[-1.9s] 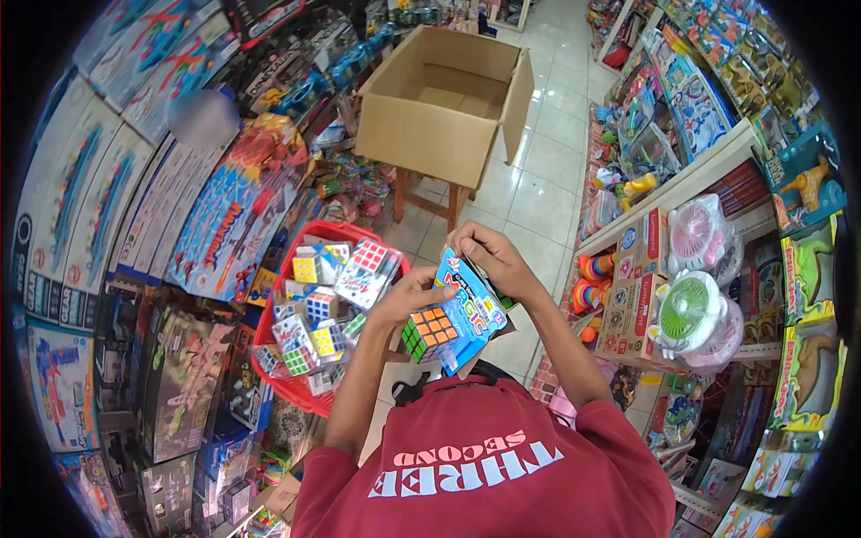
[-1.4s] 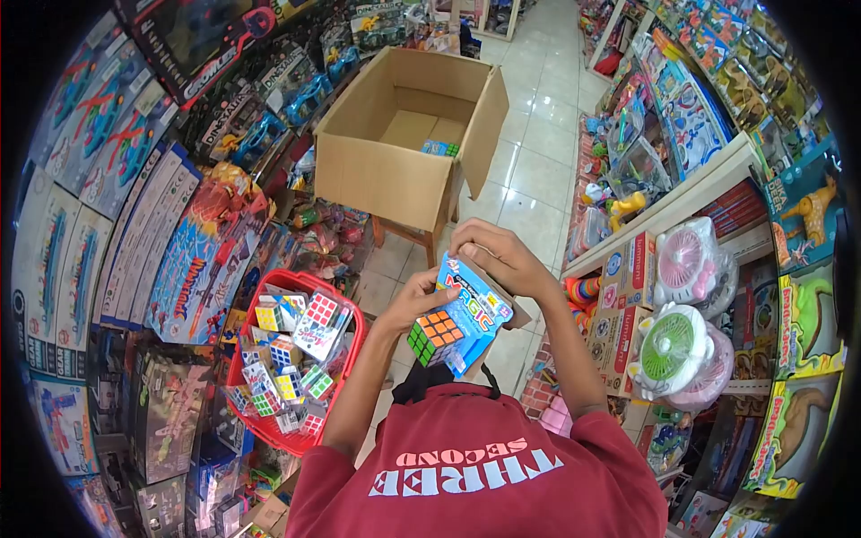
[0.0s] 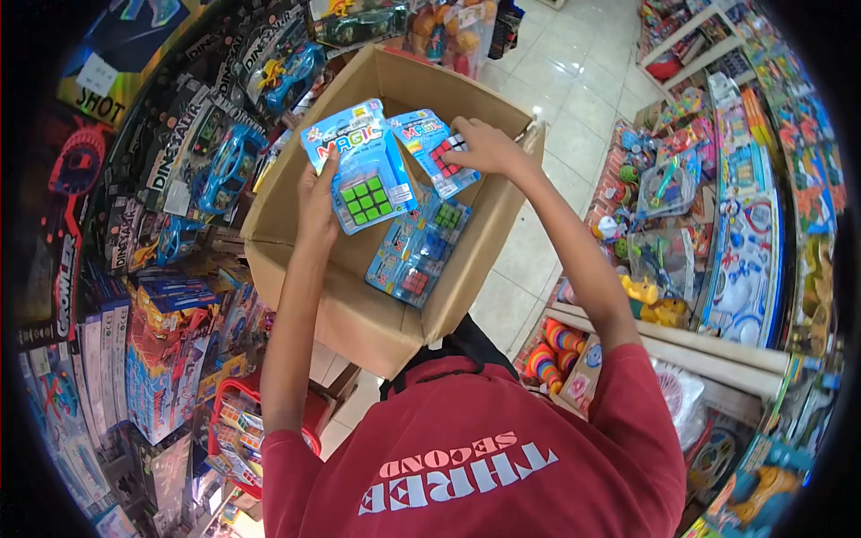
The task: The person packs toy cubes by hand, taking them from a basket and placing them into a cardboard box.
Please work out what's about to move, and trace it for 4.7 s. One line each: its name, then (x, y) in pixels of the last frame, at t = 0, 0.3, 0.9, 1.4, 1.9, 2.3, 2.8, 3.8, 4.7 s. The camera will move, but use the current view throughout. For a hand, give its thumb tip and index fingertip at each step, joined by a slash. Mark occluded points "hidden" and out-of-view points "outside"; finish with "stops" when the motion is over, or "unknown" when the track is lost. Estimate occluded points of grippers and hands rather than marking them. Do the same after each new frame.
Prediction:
blue Magic cube pack, green and orange faces: (358, 168) (375, 155) (390, 180) (391, 182) (391, 148) (381, 136) (375, 183) (392, 176) (405, 200)
blue Magic cube pack, white face: (437, 151) (440, 153) (445, 176) (442, 170) (462, 181) stops
blue Magic cube pack, blue face: (402, 175) hidden hidden hidden (425, 154) (417, 121) (418, 154) (425, 161) (425, 161)
left hand: (334, 150)/(344, 147) (363, 137)/(368, 139) (381, 161)/(384, 166) (380, 165)/(382, 168) (372, 137)/(379, 137) (364, 123)/(368, 122) (363, 166)/(364, 165) (371, 164)/(372, 161) (406, 226)/(403, 202)
right hand: (445, 157)/(458, 133) (449, 162)/(449, 151) (465, 194)/(458, 173) (462, 192)/(456, 168) (401, 142)/(400, 162) (416, 113)/(409, 132) (429, 162)/(433, 146) (385, 155)/(396, 152) (419, 208)/(410, 185)

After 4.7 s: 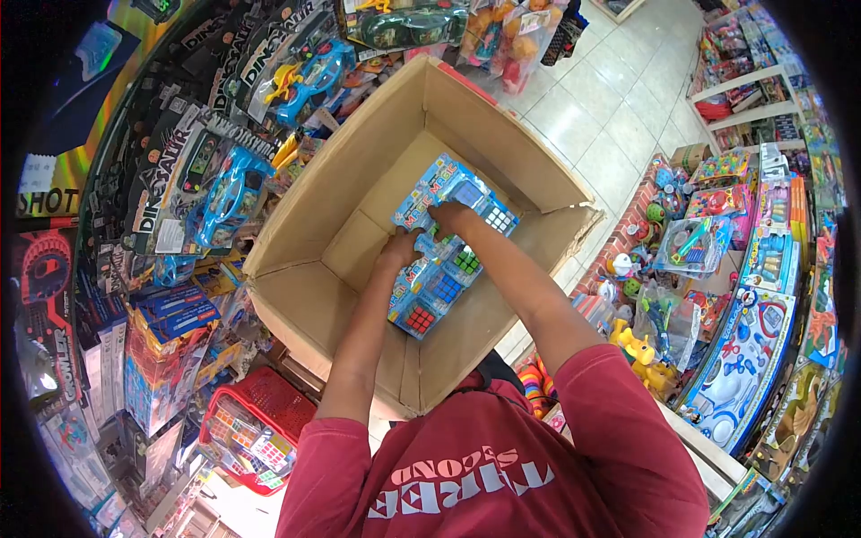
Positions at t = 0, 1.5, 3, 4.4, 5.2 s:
clear white cube pack, orange face: hidden hidden hidden (219, 491) (200, 470)
clear white cube pack, green face: hidden hidden (226, 509) hidden (225, 472)
left hand: (421, 258)/(423, 230) (406, 409)/(405, 399) (276, 523)/(274, 516) (212, 483)/(220, 477) (191, 469)/(193, 459)
right hand: (439, 245)/(434, 214) (432, 402)/(434, 398) (306, 498)/(307, 491) (232, 506)/(218, 502) (238, 476)/(242, 474)

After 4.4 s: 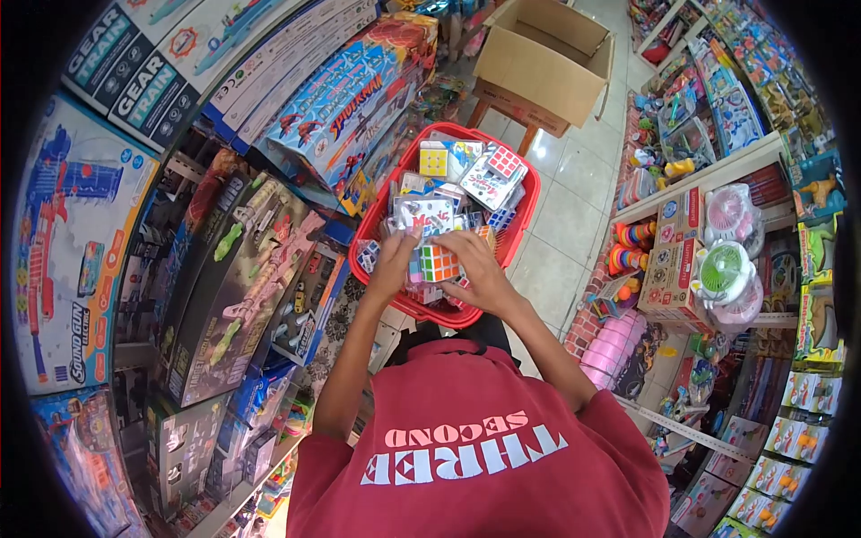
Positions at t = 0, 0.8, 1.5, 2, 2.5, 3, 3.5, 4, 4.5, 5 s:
clear white cube pack, orange face: (430, 242) (365, 259) (378, 268) (372, 286) (370, 279) (391, 287) (457, 259) (569, 216) (601, 169) (581, 90)
clear white cube pack, green face: hidden (418, 249) (405, 237) (402, 253) (400, 248) (431, 261) (505, 241) (605, 206) (628, 166) (604, 84)
blue-white cube box, yellow and white faces: hidden hidden hidden (431, 247) (446, 245) (479, 246) (551, 229) (634, 202) (670, 172) (647, 94)
left hand: (414, 232)/(425, 230) (350, 251)/(354, 242) (361, 251)/(371, 246) (355, 268)/(364, 260) (354, 261)/(359, 254) (380, 262)/(385, 253) (456, 229)/(461, 223) (569, 192)/(575, 194) (601, 147)/(605, 149) (575, 72)/(580, 75)
right hand: (448, 284)/(440, 241) (440, 257)/(447, 250) (422, 239)/(418, 224) (432, 251)/(426, 228) (463, 266)/(467, 231) (499, 245)/(485, 231) (563, 235)/(539, 222) (639, 220)/(614, 209) (672, 190)/(650, 180) (658, 116)/(632, 107)

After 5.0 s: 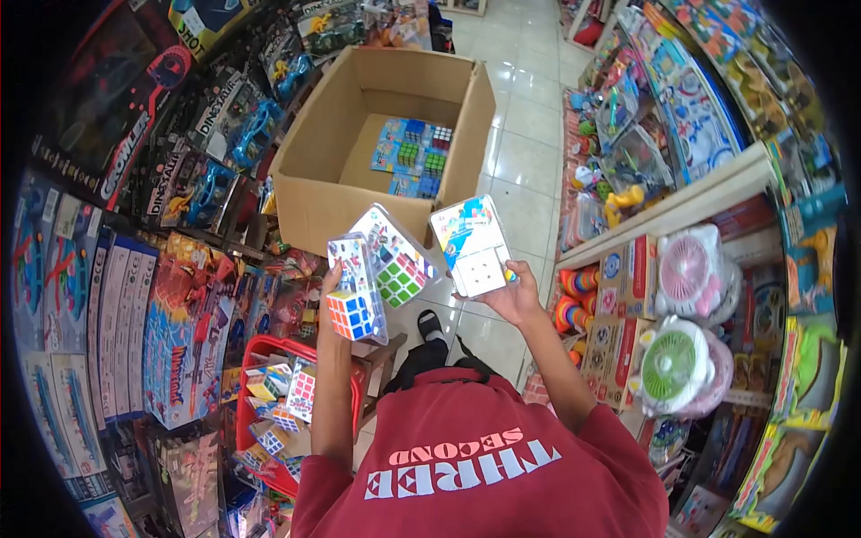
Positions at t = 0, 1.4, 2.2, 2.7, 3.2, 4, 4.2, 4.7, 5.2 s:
clear white cube pack, orange face: (354, 291) (322, 140) (314, 112) stops
clear white cube pack, green face: (393, 257) (344, 126) (336, 99) (335, 101) (332, 100) (338, 94) (340, 99) (371, 144) (382, 179)
blue-white cube box, yellow and white faces: (472, 246) (384, 87) (380, 173) (367, 200) stops
left hand: (337, 265)/(356, 251) (304, 128)/(313, 129) (306, 98)/(314, 101) stops
right hand: (514, 257)/(474, 244) (400, 99)/(402, 94) (382, 185)/(378, 172) (379, 212)/(372, 198) (376, 212)/(374, 203) (338, 101)/(342, 81) (341, 115)/(340, 84) (374, 150)/(380, 134) (393, 186)/(383, 162)

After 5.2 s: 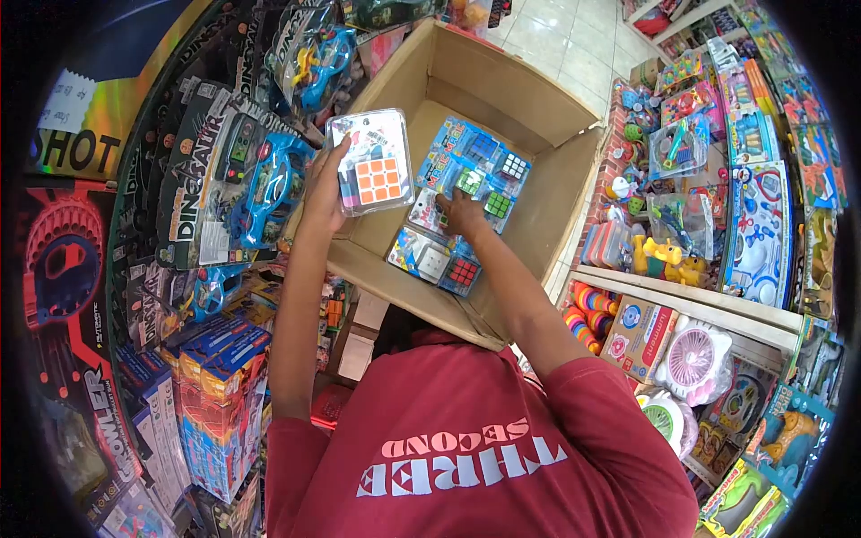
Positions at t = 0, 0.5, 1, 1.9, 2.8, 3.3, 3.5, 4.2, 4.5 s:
clear white cube pack, orange face: (370, 161) (374, 163) (390, 178) (423, 179) (384, 228) (386, 236) (385, 239) (381, 239) hidden
left hand: (348, 141)/(357, 138) (349, 142)/(359, 138) (375, 150)/(380, 141) (401, 201)/(398, 166) (374, 217)/(386, 204) (375, 244)/(389, 224) (378, 245)/(389, 224) (384, 247)/(399, 229) (427, 249)/(429, 237)
right hand: (450, 232)/(440, 194) (454, 240)/(441, 205) (422, 138)/(414, 145) (437, 174)/(438, 170) (439, 270)/(443, 253) (440, 271)/(446, 256) (443, 272)/(446, 257) (434, 245)/(439, 236) (473, 253)/(465, 236)

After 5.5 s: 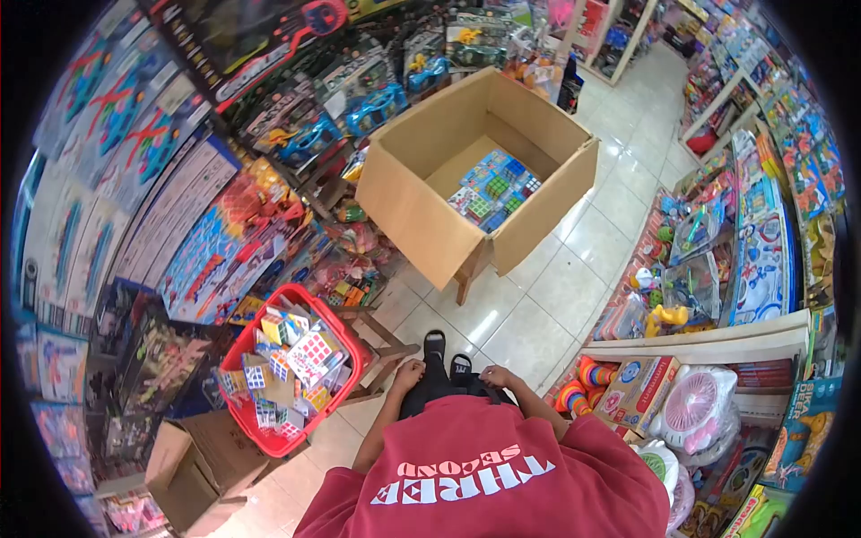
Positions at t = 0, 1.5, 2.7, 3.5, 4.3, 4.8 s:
clear white cube pack, red face: (315, 356) (336, 342) (295, 394) (279, 402) (303, 397) (328, 401)
blue-white cube box, blue face: (276, 360) (276, 360) (278, 364) (263, 394) (289, 411) (309, 423)
blue-white cube box, yellow and green faces: (282, 328) (282, 328) (282, 328) (278, 345) (273, 377) (274, 383)
left hand: (423, 365)/(424, 366) (308, 397)/(294, 377) (249, 423)/(256, 413) (232, 426)/(239, 412) (245, 417)/(256, 410) (259, 417)/(274, 411)
right hand: (478, 376)/(480, 378) (324, 371)/(297, 350) (291, 367)/(291, 357) (282, 340)/(288, 327) (259, 379)/(258, 370) (277, 407)/(263, 401)

